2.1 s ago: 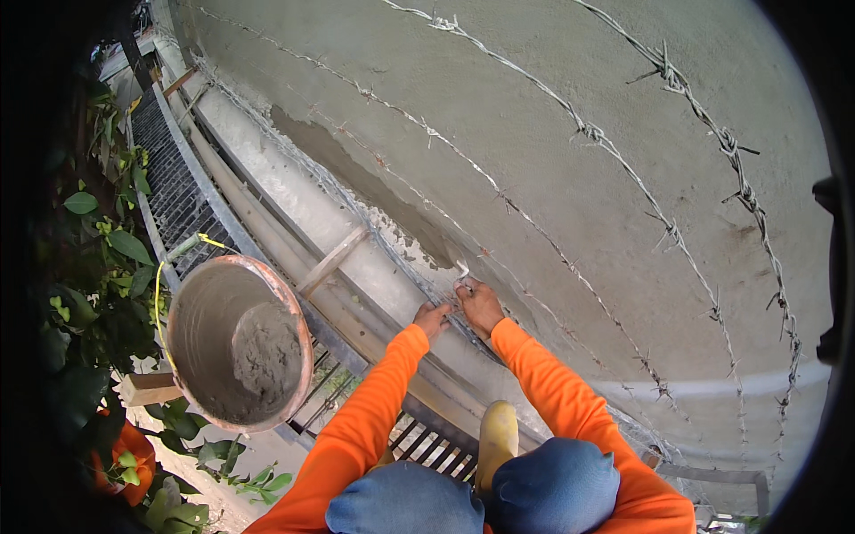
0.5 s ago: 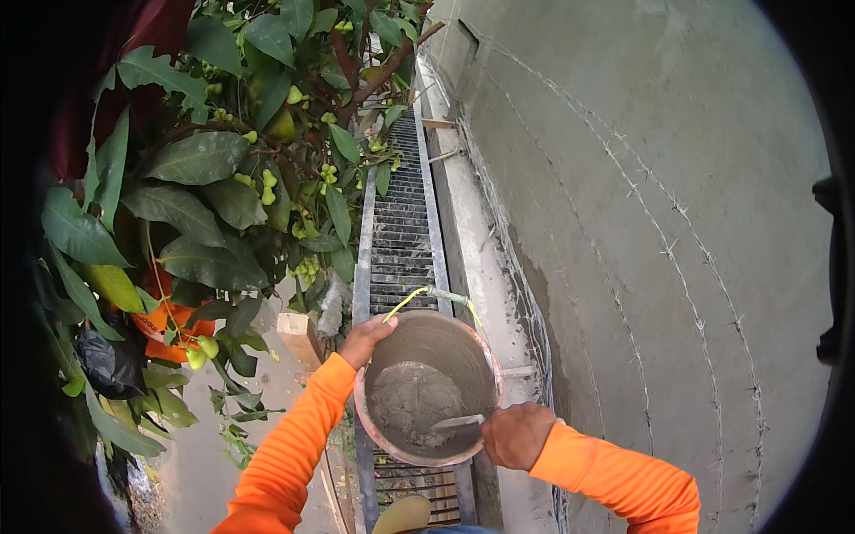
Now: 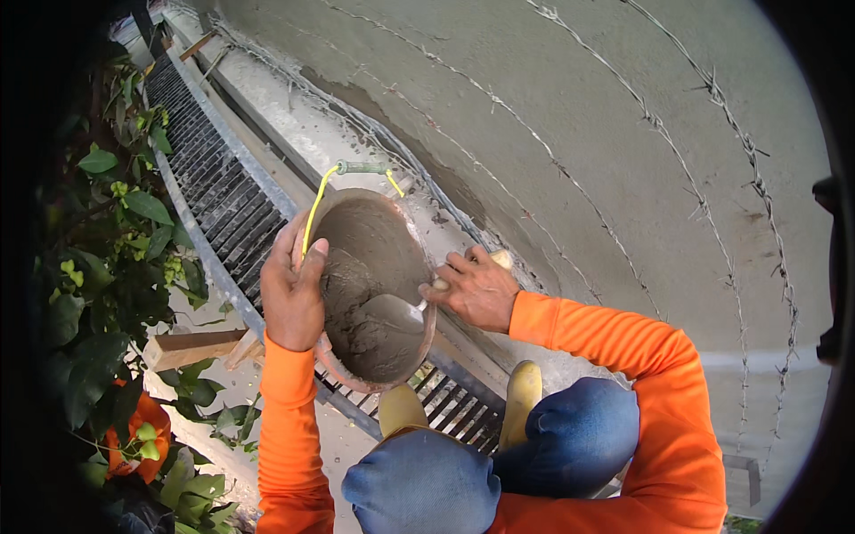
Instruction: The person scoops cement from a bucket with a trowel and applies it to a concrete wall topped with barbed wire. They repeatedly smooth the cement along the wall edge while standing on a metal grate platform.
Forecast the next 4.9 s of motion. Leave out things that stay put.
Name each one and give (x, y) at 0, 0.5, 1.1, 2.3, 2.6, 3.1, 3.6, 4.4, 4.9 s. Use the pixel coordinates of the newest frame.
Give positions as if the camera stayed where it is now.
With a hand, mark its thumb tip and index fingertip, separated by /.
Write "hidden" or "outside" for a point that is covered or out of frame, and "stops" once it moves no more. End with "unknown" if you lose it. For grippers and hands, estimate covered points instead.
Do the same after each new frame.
orange cement bucket with yellow handle: (367, 288) (359, 295) (229, 296) (285, 302) stops
metal trowel with wooden handle: (417, 307) (414, 342) (380, 334) (542, 293) (529, 280) (529, 271) (544, 292) (532, 270) (532, 251)
loose bundle of barbed wire strands: (425, 180) (425, 180) (425, 180) (441, 243) (434, 239) (431, 241) (438, 244) (436, 239) (440, 233)
left hand: (321, 244)/(314, 214) (318, 258)/(301, 231) (170, 289)/(176, 283) (484, 276)/(485, 269) (483, 281)/(483, 274) (484, 284)/(483, 276) (485, 283)/(485, 278) (490, 281)/(490, 276) (498, 283)/(497, 276)
right hand: (451, 298)/(425, 291) (432, 355)/(426, 334) (407, 355)/(400, 330) (543, 322)/(549, 312) (524, 293)/(524, 296) (527, 286)/(525, 291) (542, 310)/(541, 314) (531, 288)/(539, 285) (532, 267)/(534, 274)

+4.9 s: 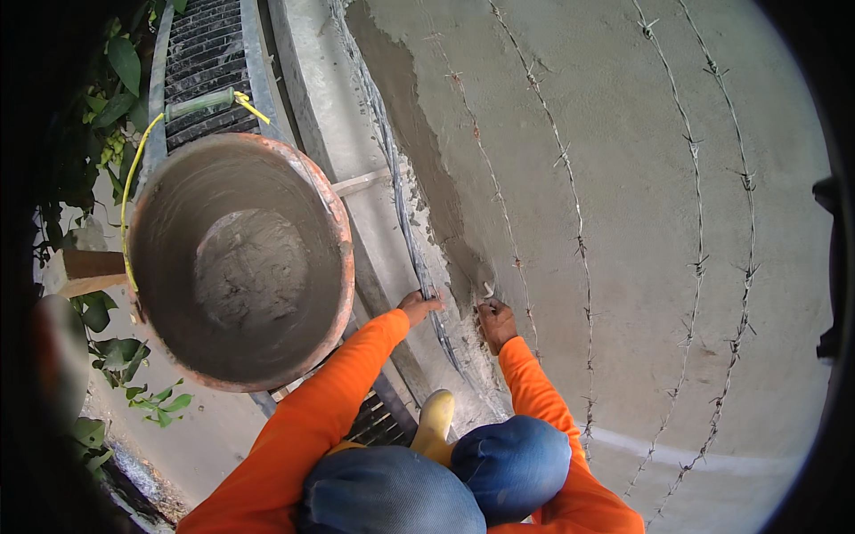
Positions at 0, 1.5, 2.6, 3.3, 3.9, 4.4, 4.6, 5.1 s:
metal trowel with wooden handle: (486, 288) (484, 315) (493, 352) (492, 358) (495, 352) (494, 341) (494, 350) (498, 351)
right hand: (481, 304)/(478, 311) (479, 327)/(477, 334) (491, 364)/(494, 362) (488, 370)/(491, 368) (491, 364)/(495, 363) (490, 354)/(493, 352) (491, 363)/(495, 360) (493, 363)/(495, 364)

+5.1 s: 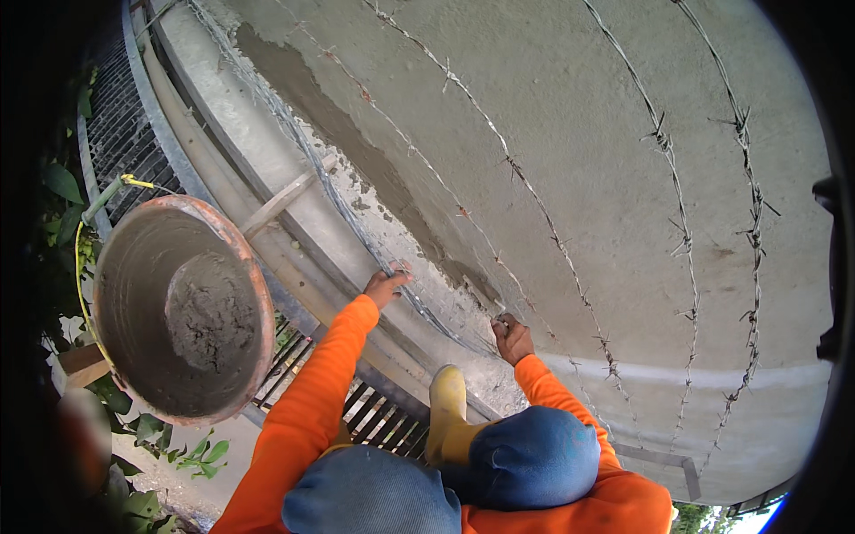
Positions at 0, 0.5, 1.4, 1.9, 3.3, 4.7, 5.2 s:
metal trowel with wooden handle: (497, 308) (489, 296) (488, 293) (461, 275) (475, 295) (458, 263) (456, 238)
right hand: (494, 323)/(498, 322) (486, 309)/(490, 306) (486, 309)/(490, 308) (459, 291)/(463, 298) (473, 309)/(480, 301) (456, 281)/(466, 273) (451, 255)/(461, 259)

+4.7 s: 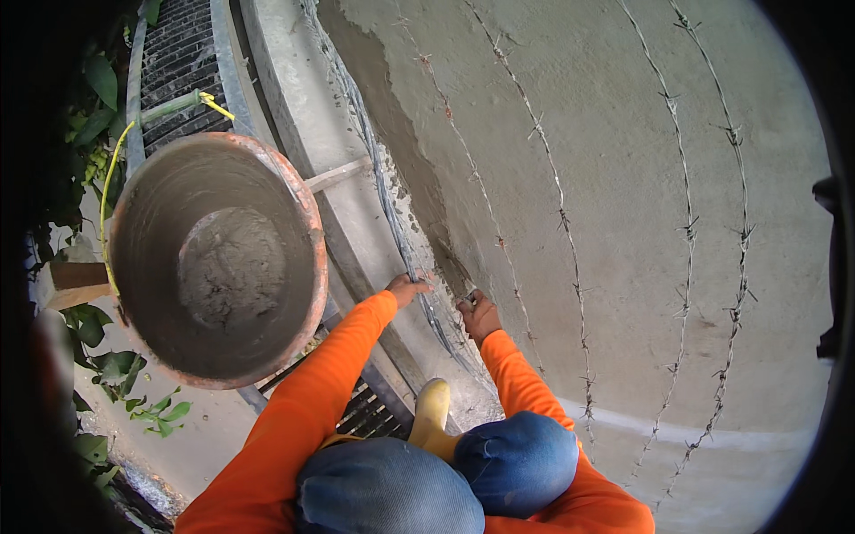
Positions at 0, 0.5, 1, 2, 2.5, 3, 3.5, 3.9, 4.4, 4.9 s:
metal trowel with wooden handle: (468, 286) (474, 263) (475, 280) (476, 302) (492, 341) (481, 321) (478, 309) (465, 297) (484, 334) (494, 382)
loose bundle of barbed wire strands: (393, 227) (391, 228) (391, 228) (389, 231) (385, 231) (385, 230) (385, 229) (383, 233) (384, 231) (401, 207)
left hand: (431, 286)/(430, 279) (428, 287)/(428, 280) (427, 289)/(426, 282) (424, 289)/(425, 281) (421, 286)/(420, 279) (422, 285)/(422, 276) (423, 286)/(421, 277) (423, 286)/(416, 275) (417, 283)/(412, 272) (438, 270)/(428, 258)
right hand: (463, 302)/(472, 297) (466, 277)/(472, 283) (469, 293)/(470, 303) (471, 314)/(471, 320) (487, 352)/(493, 351) (477, 337)/(483, 334) (472, 325)/(477, 324) (463, 313)/(466, 314) (479, 347)/(482, 348) (479, 385)/(490, 384)

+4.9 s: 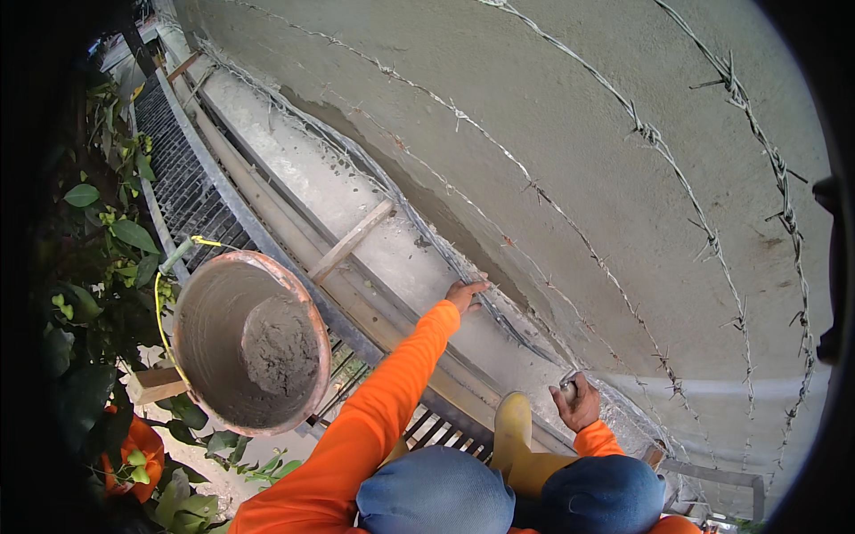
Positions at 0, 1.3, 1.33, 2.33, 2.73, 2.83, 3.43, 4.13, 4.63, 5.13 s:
orange cement bucket with yellow handle: (250, 342) (311, 327) (310, 326) (325, 342) (317, 334) (320, 336) (241, 332) (254, 342) stops
metal trowel with wooden handle: (569, 382) (321, 357) (327, 358) (363, 336) (370, 348) (366, 371) (421, 388) (571, 405) (577, 390) (570, 359)
loose bundle of barbed wire strands: (430, 238) (369, 220) (369, 220) (369, 220) (369, 220) (369, 220) (369, 220) (474, 293) (463, 296) (453, 304)
left hand: (485, 284)/(477, 275) (217, 294)/(207, 260) (222, 289)/(210, 254) (276, 306)/(253, 252) (252, 287)/(238, 239) (258, 288)/(242, 238) (163, 310)/(160, 289) (509, 325)/(507, 315) (504, 332)/(507, 315) (497, 346)/(501, 328)
right hand: (553, 389)/(567, 384) (375, 371)/(364, 356) (393, 368)/(381, 353) (392, 378)/(389, 365) (423, 326)/(399, 318) (412, 344)/(387, 337) (453, 409)/(449, 388) (569, 430)/(573, 427) (574, 417)/(577, 414) (570, 368)/(570, 372)

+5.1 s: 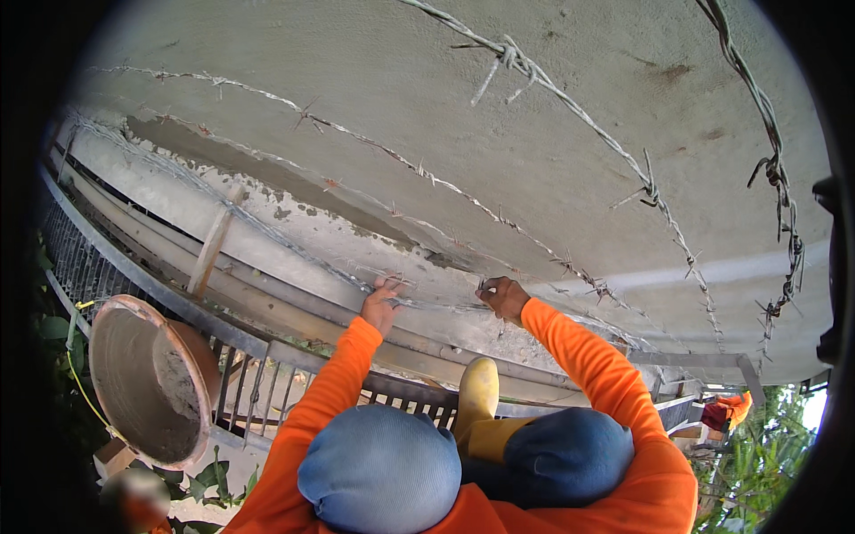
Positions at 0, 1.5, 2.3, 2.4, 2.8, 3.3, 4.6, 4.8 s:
metal trowel with wooden handle: (477, 283) (479, 282) (456, 271) (456, 270) (493, 283) (495, 281) (173, 387) (170, 392)
loose bundle of barbed wire strands: (327, 266) (329, 264) (329, 262) (329, 262) (331, 262) (331, 264) (295, 204) (381, 258)
left hand: (392, 293)/(392, 272) (396, 291)/(398, 269) (397, 290)/(400, 267) (397, 290)/(399, 267) (397, 291)/(399, 268) (395, 290)/(397, 267) (414, 269)/(414, 253) (412, 270)/(413, 254)
right hand: (478, 292)/(482, 297) (482, 290)/(484, 287) (464, 285)/(464, 284) (461, 282)/(461, 281) (497, 293)/(496, 296) (499, 294)/(502, 296) (162, 366)/(163, 365) (166, 357)/(161, 358)

